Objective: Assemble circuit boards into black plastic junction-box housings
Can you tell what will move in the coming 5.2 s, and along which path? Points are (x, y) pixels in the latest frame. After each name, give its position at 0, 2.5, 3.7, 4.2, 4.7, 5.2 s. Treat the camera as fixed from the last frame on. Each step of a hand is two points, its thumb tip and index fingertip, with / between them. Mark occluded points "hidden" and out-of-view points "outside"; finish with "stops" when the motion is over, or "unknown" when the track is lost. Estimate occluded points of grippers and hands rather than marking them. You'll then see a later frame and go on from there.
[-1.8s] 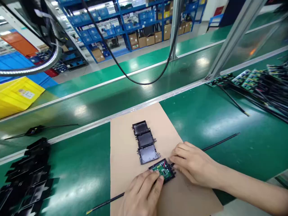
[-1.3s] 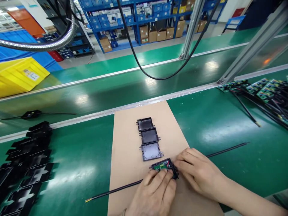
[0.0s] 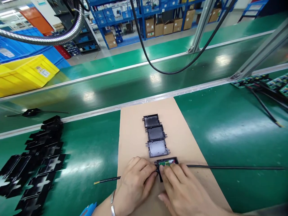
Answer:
black housing with wired circuit board: (167, 167) (72, 91) stops
green circuit board with cables: hidden hidden (230, 55) (188, 128) (185, 149) (181, 157)
green circuit board with cables: hidden hidden (211, 71) (187, 147) (177, 161) (177, 165)
green circuit board with cables: hidden hidden (233, 77) (196, 173) (182, 177) (183, 180)
green circuit board with cables: hidden hidden (248, 91) (202, 198) (185, 195) (185, 196)
left hand: (154, 172)/(158, 170) (120, 113)/(120, 110) unknown
right hand: (159, 186)/(161, 173) outside outside (248, 160)/(237, 142) (186, 164)/(181, 155) (195, 187)/(183, 169)

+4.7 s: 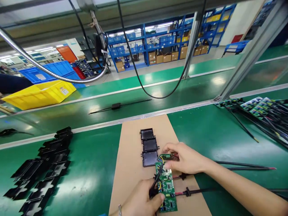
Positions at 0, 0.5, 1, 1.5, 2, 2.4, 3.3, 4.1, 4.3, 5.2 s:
green circuit board with cables: (166, 157) (165, 165) (172, 178) (157, 166) (149, 159) (148, 155) (143, 153) (146, 159) (146, 158) (145, 156)
green circuit board with cables: (163, 170) (163, 174) (164, 183) (157, 170) stops
green circuit board with cables: (166, 185) (166, 186) (167, 192) (158, 179) stops
green circuit board with cables: (168, 203) (169, 203) (170, 206) (162, 202) stops
left hand: (166, 198)/(165, 196) (164, 197)/(167, 195) (159, 207)/(160, 191) (134, 187)/(141, 190) (143, 170)/(146, 155) (143, 157)/(146, 155) (144, 155)/(145, 154) (144, 166)/(145, 152) (142, 166)/(143, 151) (133, 161)/(139, 157)
right hand: (166, 170)/(164, 163) (174, 191)/(165, 175) (175, 185)/(163, 176) (165, 167)/(171, 170) (155, 159)/(165, 166) (157, 157)/(161, 158) (151, 154)/(144, 146) (154, 157)/(153, 157) (154, 157)/(153, 158) (150, 156)/(152, 157)

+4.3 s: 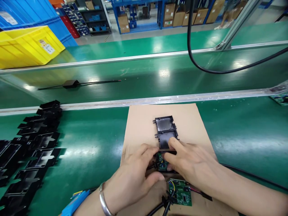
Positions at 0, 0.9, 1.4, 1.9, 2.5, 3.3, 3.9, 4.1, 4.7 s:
black plastic housing: (164, 162) (167, 162) (165, 162) (171, 167) (172, 162) (172, 160) (172, 163) stops
green circuit board with cables: (162, 162) (169, 161) (168, 162) (173, 172) (175, 162) (173, 158) (175, 163) (174, 161) (173, 164)
left hand: (158, 176)/(160, 153) (146, 166)/(155, 163) (151, 166)/(156, 161) (152, 165)/(156, 162) (165, 175)/(174, 167) (157, 177)/(176, 160) (158, 178)/(175, 161) (159, 180)/(176, 160) (155, 172)/(162, 150)
right hand: (174, 161)/(172, 163) (169, 160)/(173, 163) (162, 161)/(166, 160) (159, 156)/(163, 153) (191, 160)/(185, 162) (191, 162)/(182, 164) (185, 161)/(182, 162) (189, 160)/(180, 162) (188, 162)/(181, 156)

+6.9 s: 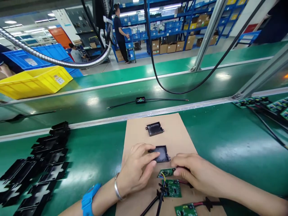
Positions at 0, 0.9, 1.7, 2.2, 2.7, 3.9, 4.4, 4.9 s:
black plastic housing: (159, 154) (158, 157) (158, 157) (159, 158) (158, 157) (161, 158) stops
green circuit board with cables: (167, 173) (160, 146) (157, 157) (157, 157) (157, 156) (162, 157) (163, 158) (163, 155)
left hand: (154, 164)/(162, 154) (152, 164)/(149, 158) (146, 161)/(154, 147) (149, 154)/(155, 154) (147, 155)/(151, 156) (154, 167)/(164, 162) (154, 167)/(165, 161) (158, 169)/(170, 157)
right hand: (176, 168)/(175, 174) (167, 149)/(163, 147) (164, 157)/(158, 157) (163, 158)/(162, 160) (162, 158)/(162, 160) (180, 155)/(177, 154) (180, 157)/(177, 162) (177, 157)/(179, 163)

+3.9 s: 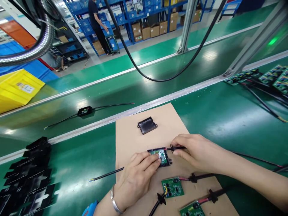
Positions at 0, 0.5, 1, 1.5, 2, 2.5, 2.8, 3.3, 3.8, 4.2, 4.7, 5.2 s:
black plastic housing: (159, 157) (158, 158) (158, 156) (159, 158) (158, 156) (157, 158) (152, 158) (141, 163) (153, 159) (162, 161) (164, 163) (148, 124)
green circuit board with cables: (159, 157) (152, 156) (152, 151) (159, 156) (155, 151) (152, 155) (146, 157) (130, 166) (149, 159) (163, 161) (166, 164) (148, 124)
left hand: (153, 170)/(162, 162) (152, 170)/(163, 161) (156, 172)/(167, 155) (154, 172)/(166, 154) (157, 172)/(166, 154) (159, 172)/(167, 156) (160, 172)/(165, 163) (147, 172)/(150, 153) (153, 173)/(153, 159) (156, 177)/(154, 153) (161, 177)/(168, 159) (123, 127)/(125, 129)
right hand: (178, 150)/(175, 149) (178, 152)/(176, 159) (175, 154)/(179, 159) (180, 154)/(173, 155) (176, 157)/(174, 158) (176, 152)/(172, 155) (171, 158)/(167, 150) (165, 157)/(154, 155) (157, 158)/(157, 158) (168, 154)/(158, 152) (182, 158)/(175, 156) (171, 109)/(169, 111)

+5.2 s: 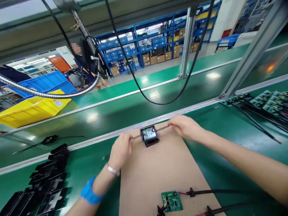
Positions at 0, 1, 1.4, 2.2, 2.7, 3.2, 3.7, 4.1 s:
black plastic housing: (149, 134) (132, 120) stops
black plastic housing: (152, 143) (152, 143) (152, 143) (161, 176) (159, 177) stops
green circuit board with cables: (149, 134) (132, 120) stops
green circuit board with cables: (172, 201) (166, 189) (151, 179) (159, 176) (156, 179) (156, 177) (156, 176) (157, 175)
left hand: (131, 138)/(132, 140) (163, 198)/(161, 180) (157, 184)/(152, 183) (156, 191)/(154, 168) (155, 190)/(154, 170) (155, 193)/(153, 171) (149, 180)/(149, 181) (146, 184)/(149, 188)
right hand: (171, 125)/(169, 126) (179, 181)/(182, 188) (162, 185)/(158, 181) (164, 169)/(164, 172) (162, 175)/(159, 174) (159, 176)/(157, 176) (162, 175)/(161, 179) (160, 177)/(157, 177)

